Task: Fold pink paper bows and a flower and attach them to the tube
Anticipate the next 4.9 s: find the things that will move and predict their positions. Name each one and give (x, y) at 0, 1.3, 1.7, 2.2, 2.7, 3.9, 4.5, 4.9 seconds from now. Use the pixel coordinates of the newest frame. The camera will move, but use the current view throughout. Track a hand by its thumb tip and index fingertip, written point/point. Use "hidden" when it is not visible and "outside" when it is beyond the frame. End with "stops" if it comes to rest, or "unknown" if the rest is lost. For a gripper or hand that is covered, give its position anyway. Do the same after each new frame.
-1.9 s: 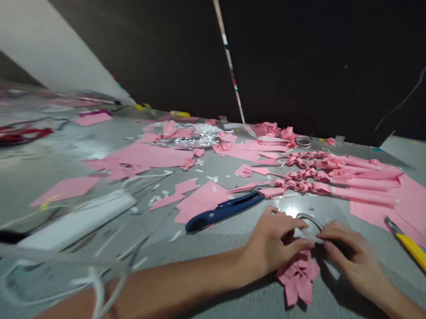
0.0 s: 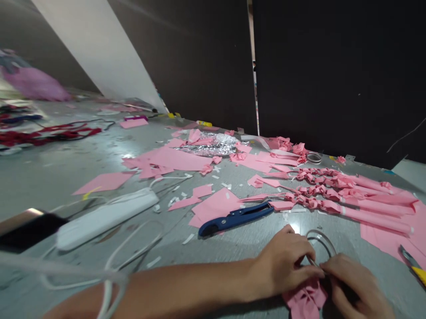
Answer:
thin white tape roll: (320, 248) (320, 246) (319, 243) (326, 245) (324, 247) (331, 239) (327, 242) (332, 243)
left hand: (329, 280)/(313, 268) (319, 255)/(311, 254) (312, 244)/(314, 235) (321, 259)/(322, 259) (314, 252)/(316, 258) (318, 257)/(323, 257) (316, 258)/(318, 269) (320, 266)/(319, 260)
right hand: (333, 278)/(322, 282) (332, 284)/(322, 260) (328, 265)/(318, 262) (321, 262)/(314, 265) (319, 269)/(312, 269) (327, 256)/(317, 259) (323, 259)/(316, 266) (325, 263)/(318, 271)

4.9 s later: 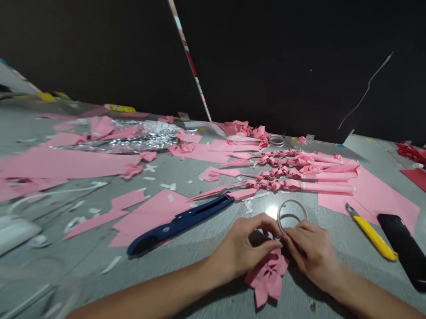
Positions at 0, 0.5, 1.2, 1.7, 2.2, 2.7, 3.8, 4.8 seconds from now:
small piece of white tape: hidden hidden (275, 218) (283, 237) (296, 225) (316, 184) stops
left hand: (281, 241)/(280, 237) (278, 234)/(280, 236) (272, 218)/(272, 214) (280, 238)/(279, 236) (265, 226)/(274, 232) (268, 220)/(279, 223) (272, 225)/(283, 226) (271, 228)/(286, 228)
right hand: (286, 237)/(281, 246) (289, 240)/(278, 239) (292, 228)/(288, 227) (286, 238)/(284, 249) (295, 224)/(298, 230) (310, 180)/(319, 186) (315, 179)/(317, 179) (312, 178)/(314, 175)

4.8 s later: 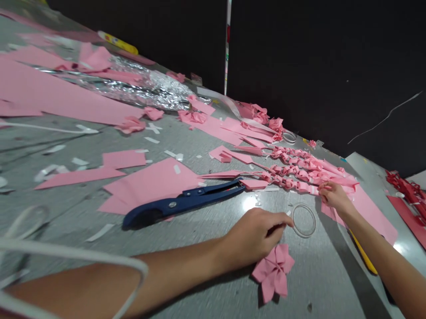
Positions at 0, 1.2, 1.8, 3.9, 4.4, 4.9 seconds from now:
thin white tape roll: (304, 221) (295, 229) (295, 225) (295, 230) (295, 236) (293, 233)
left hand: (281, 227)/(294, 229) (293, 248)/(293, 240) (288, 241)/(287, 244) (290, 247)/(285, 241) (299, 269)/(284, 248) (298, 255)/(281, 243)
right hand: (314, 185)/(315, 183) (297, 253)/(292, 254) (303, 253)/(291, 244) unknown

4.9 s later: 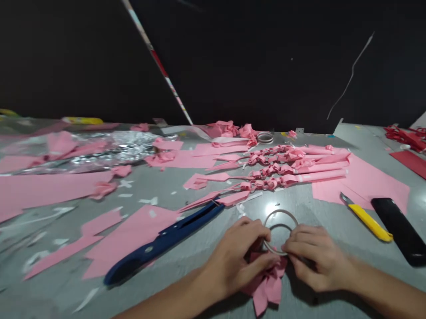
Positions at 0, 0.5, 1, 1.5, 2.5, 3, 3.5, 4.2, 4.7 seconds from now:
thin white tape roll: (281, 232) (279, 229) (278, 232) (280, 229) (282, 226) (281, 223) (280, 223) (276, 224) (280, 225)
left hand: (280, 256)/(268, 247) (275, 250)/(271, 248) (272, 245)/(276, 242) (282, 250)/(270, 243) (277, 244)/(272, 242) (264, 230)/(274, 229) (273, 236)/(271, 235) (261, 221)/(266, 233) (260, 217)/(268, 223)
right hand: (291, 259)/(278, 259) (292, 254)/(279, 254) (294, 254)/(278, 254) (293, 252)/(280, 255) (295, 251)/(279, 249) (297, 238)/(283, 238) (294, 239)/(282, 236) (297, 232)/(284, 234) (294, 234)/(285, 229)

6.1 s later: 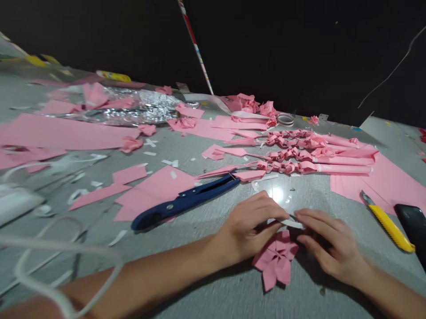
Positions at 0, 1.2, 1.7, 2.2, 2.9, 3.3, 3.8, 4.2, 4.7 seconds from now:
thin white tape roll: (288, 221) (293, 212) (293, 219) (292, 218) (290, 216) (305, 209) (302, 210) (304, 209) (327, 207)
left hand: (284, 219)/(290, 223) (283, 216)/(289, 221) (280, 214)/(293, 218) (288, 222)/(293, 220) (279, 204)/(293, 200) (295, 232)/(306, 222) (293, 228)/(297, 230) (290, 223)/(294, 228) (276, 197)/(278, 204)
right hand: (306, 235)/(296, 223) (309, 233)/(295, 231) (308, 232)/(296, 230) (305, 233)/(298, 236) (301, 233)/(292, 231) (300, 229)/(294, 236) (297, 227)/(293, 235) (302, 229)/(297, 234) (318, 230)/(309, 227)

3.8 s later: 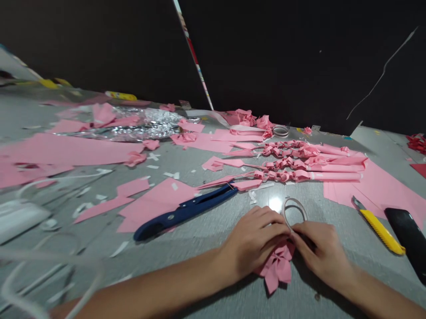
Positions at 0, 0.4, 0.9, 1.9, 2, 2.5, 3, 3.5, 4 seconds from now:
thin white tape roll: (296, 215) (298, 215) (318, 212) (306, 210) stops
small piece of white tape: hidden hidden (272, 206) (288, 232) (290, 236) (296, 237) (279, 260) (280, 257) (277, 261)
left hand: (287, 233)/(291, 234) (284, 228)/(289, 233) (271, 203)/(273, 211) (281, 233)/(283, 235) (281, 234)/(285, 237) (277, 219)/(285, 210) (279, 214)/(286, 211) stops
right hand: (292, 232)/(289, 240) (296, 234)/(292, 239) (310, 233)/(301, 230) (295, 231)/(290, 232) (294, 233)/(289, 237) (298, 231)/(302, 245) (279, 250)/(288, 264) (278, 248)/(286, 261) (280, 253)/(283, 265)

